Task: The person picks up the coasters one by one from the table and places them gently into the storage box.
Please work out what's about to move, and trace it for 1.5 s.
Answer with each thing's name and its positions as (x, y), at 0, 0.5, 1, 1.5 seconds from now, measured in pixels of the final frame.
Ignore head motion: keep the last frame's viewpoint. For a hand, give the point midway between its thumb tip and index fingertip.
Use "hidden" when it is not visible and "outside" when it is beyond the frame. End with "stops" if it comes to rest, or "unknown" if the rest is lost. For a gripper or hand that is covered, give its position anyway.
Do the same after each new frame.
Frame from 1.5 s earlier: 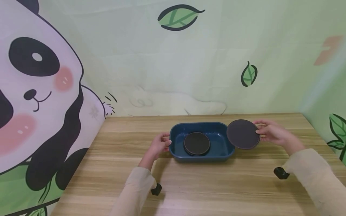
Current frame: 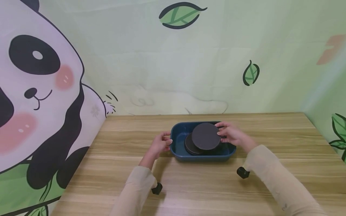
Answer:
dark round coaster: (206, 137) (200, 139) (197, 141) (197, 142)
right hand: (210, 129) (205, 131) (203, 133) (204, 134)

